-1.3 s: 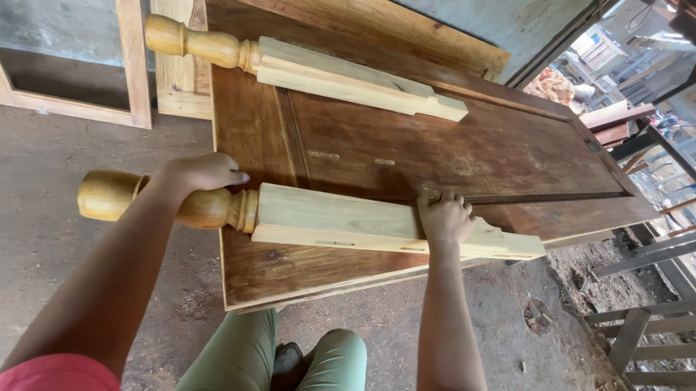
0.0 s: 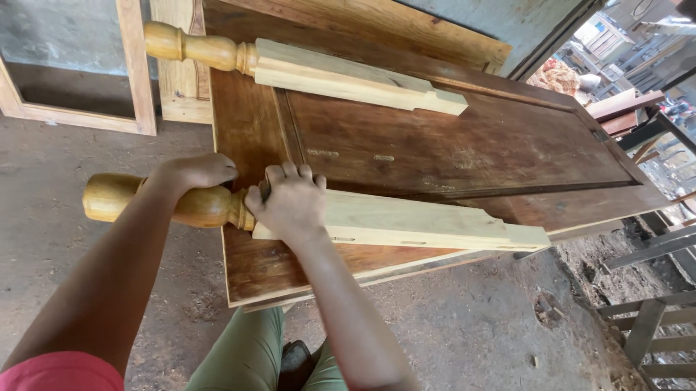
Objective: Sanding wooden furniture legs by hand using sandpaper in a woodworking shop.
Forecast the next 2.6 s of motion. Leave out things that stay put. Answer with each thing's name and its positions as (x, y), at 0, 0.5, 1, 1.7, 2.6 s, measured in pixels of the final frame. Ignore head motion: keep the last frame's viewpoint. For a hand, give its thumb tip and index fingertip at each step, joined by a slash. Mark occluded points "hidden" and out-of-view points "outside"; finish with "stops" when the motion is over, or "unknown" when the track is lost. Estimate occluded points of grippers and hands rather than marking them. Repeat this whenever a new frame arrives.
piece of brown sandpaper: (266, 192) (409, 206) (284, 208) (266, 195) (345, 199)
left hand: (234, 174)/(226, 184) (236, 175)/(225, 185) (243, 175)/(232, 181) (250, 182)/(230, 190) (264, 180)/(239, 191)
right hand: (263, 188)/(283, 176) (400, 187)/(430, 183) (275, 203)/(291, 189) (260, 190)/(284, 189) (328, 189)/(360, 186)

